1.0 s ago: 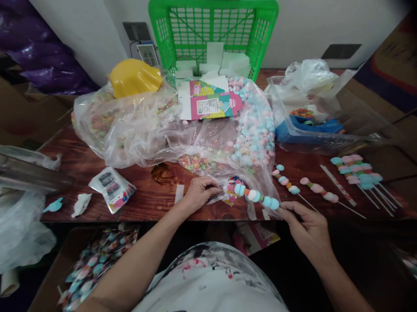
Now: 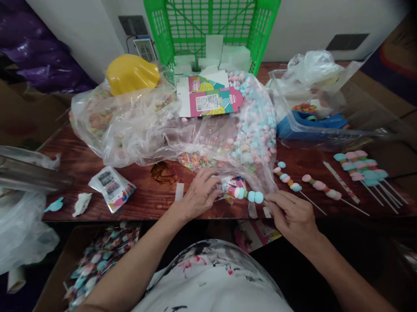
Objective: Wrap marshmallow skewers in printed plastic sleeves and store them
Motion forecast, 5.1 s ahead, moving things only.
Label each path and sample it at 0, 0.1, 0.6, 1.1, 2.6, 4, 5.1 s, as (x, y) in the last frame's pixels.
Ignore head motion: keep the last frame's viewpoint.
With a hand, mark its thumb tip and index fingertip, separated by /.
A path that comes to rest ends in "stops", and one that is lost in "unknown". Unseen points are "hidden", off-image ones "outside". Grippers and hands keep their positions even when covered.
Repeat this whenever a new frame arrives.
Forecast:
blue marshmallow skewer: (244, 194) (243, 195) (238, 208) (243, 213) (222, 215) (219, 217) (202, 226)
printed clear plastic sleeve: (225, 191) (228, 192) (228, 209) (232, 215) (219, 216) (222, 215) (202, 223)
left hand: (224, 191)/(224, 185) (229, 197)/(231, 184) (227, 216)/(242, 185) (249, 240)/(246, 182) (220, 230)/(226, 218) (222, 207)/(225, 220) (197, 205)/(206, 201)
right hand: (270, 202)/(264, 200) (270, 202)/(265, 201) (271, 210)/(262, 213) (279, 215)/(269, 217) (254, 206)/(247, 212) (258, 202)/(247, 212) (206, 205)/(199, 209)

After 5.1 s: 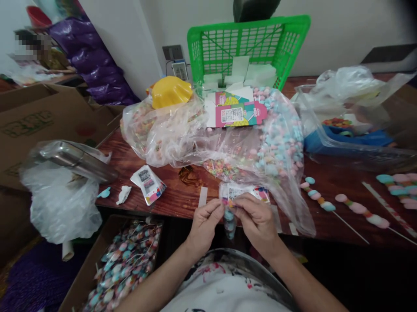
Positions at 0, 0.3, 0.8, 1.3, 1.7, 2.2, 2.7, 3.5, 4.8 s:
blue marshmallow skewer: (229, 225) (229, 226) (224, 234) (226, 234) (222, 234) (206, 242) hidden hidden (197, 220)
printed clear plastic sleeve: (229, 223) (229, 224) (224, 233) (226, 233) (222, 233) (206, 242) (214, 212) (187, 209) (197, 220)
left hand: (225, 205)/(232, 204) (224, 209)/(228, 210) (229, 210)/(231, 219) (232, 213)/(232, 227) (231, 210)/(230, 223) (223, 220)/(225, 228) (215, 218)/(213, 228) (185, 212)/(185, 226) (210, 197)/(211, 203)
right hand: (234, 206)/(227, 209) (234, 211)/(225, 210) (227, 210)/(230, 212) (226, 206)/(229, 209) (232, 202)/(229, 201) (229, 213)/(220, 214) (225, 207)/(217, 208) (202, 186)/(202, 195) (216, 195)/(201, 194)

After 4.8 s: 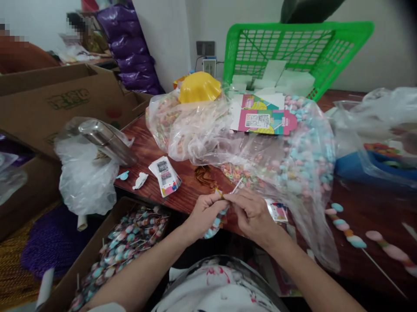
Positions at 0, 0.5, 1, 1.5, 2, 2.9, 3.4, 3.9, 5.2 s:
blue marshmallow skewer: (214, 224) (225, 223) (230, 242) (236, 265) (263, 204) (228, 230) (246, 229) hidden hidden
printed clear plastic sleeve: (214, 224) (225, 223) (231, 242) (237, 267) (263, 204) (228, 230) (246, 229) hidden hidden
printed clear plastic sleeve: hidden hidden hidden hidden hidden hidden hidden (253, 214) (265, 205)
gold twist tie: (220, 193) (233, 197) (250, 221) (267, 289) hidden hidden (264, 220) hidden hidden
left hand: (231, 203)/(230, 210) (241, 205)/(239, 213) (254, 239)/(252, 241) (276, 296)/(266, 291) (271, 221)/(263, 212) (247, 176)/(247, 211) (258, 224)/(263, 214) (135, 256)/(138, 255) (254, 212)/(254, 211)
right hand: (238, 202)/(222, 198) (246, 210)/(247, 215) (265, 236)/(259, 242) (273, 288)/(266, 289) (274, 220)/(269, 226) (267, 223)/(258, 229) (257, 208)/(259, 217) (296, 239)/(299, 249) outside

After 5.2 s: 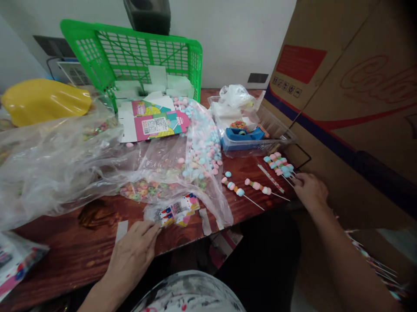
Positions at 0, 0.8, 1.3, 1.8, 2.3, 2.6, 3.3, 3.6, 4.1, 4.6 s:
pink and blue marshmallow skewer: hidden hidden (188, 223) (186, 228) (174, 228) (170, 239) (170, 251) (172, 247) stops
printed clear plastic sleeve: (171, 214) (172, 219) (159, 225) (157, 232) (152, 233) (157, 242) (160, 255) (164, 252) (169, 248) (158, 250)
left hand: (157, 231)/(162, 228) (151, 231)/(155, 235) (148, 231)/(153, 234) (149, 235)/(156, 236) (149, 239)/(155, 227) (165, 258)/(158, 245) (180, 276)/(179, 250) (182, 273)/(181, 236) (179, 259)/(180, 214) (154, 287)/(167, 239)

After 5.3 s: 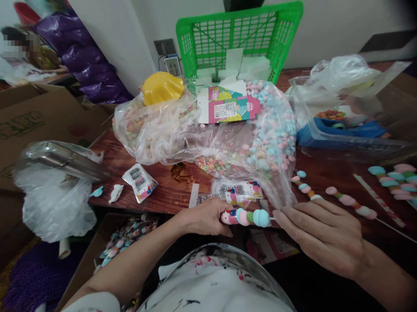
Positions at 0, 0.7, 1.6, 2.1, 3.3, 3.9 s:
pink and blue marshmallow skewer: (245, 218) (248, 217) (250, 225) (249, 222) (247, 212) (240, 214)
printed clear plastic sleeve: (229, 217) (234, 221) (238, 223) (242, 222) (247, 211) (240, 212)
left hand: (232, 239)/(228, 228) (233, 234)/(236, 230) (249, 259)/(244, 237) (256, 246)/(255, 231) (256, 220)/(263, 217) (246, 203)/(243, 217)
right hand: (295, 230)/(275, 221) (296, 210)/(277, 213) (308, 249)/(278, 234) (301, 231)/(277, 226) (271, 209)/(259, 217) (257, 201)/(247, 207)

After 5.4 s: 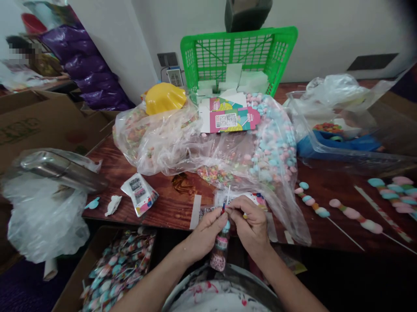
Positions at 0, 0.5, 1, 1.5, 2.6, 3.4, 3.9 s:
pink and blue marshmallow skewer: (221, 245) (199, 256) (173, 242) hidden (162, 234) (194, 227) (205, 221)
printed clear plastic sleeve: (221, 245) (197, 258) (170, 246) (169, 218) (162, 235) (193, 229) (205, 221)
gold twist tie: hidden hidden hidden (187, 191) (195, 183) (196, 202) (206, 203)
left hand: (230, 214)/(232, 223) (220, 240)/(220, 250) (192, 222)/(191, 234) (168, 220)/(170, 234) (171, 207)/(176, 213) (202, 207)/(205, 217) (212, 209)/(215, 220)
right hand: (231, 208)/(228, 215) (228, 232)/(215, 232) (200, 217)/(188, 216) (191, 193)/(191, 197) (204, 186)/(200, 188) (213, 212)/(198, 200) (212, 213)/(214, 214)

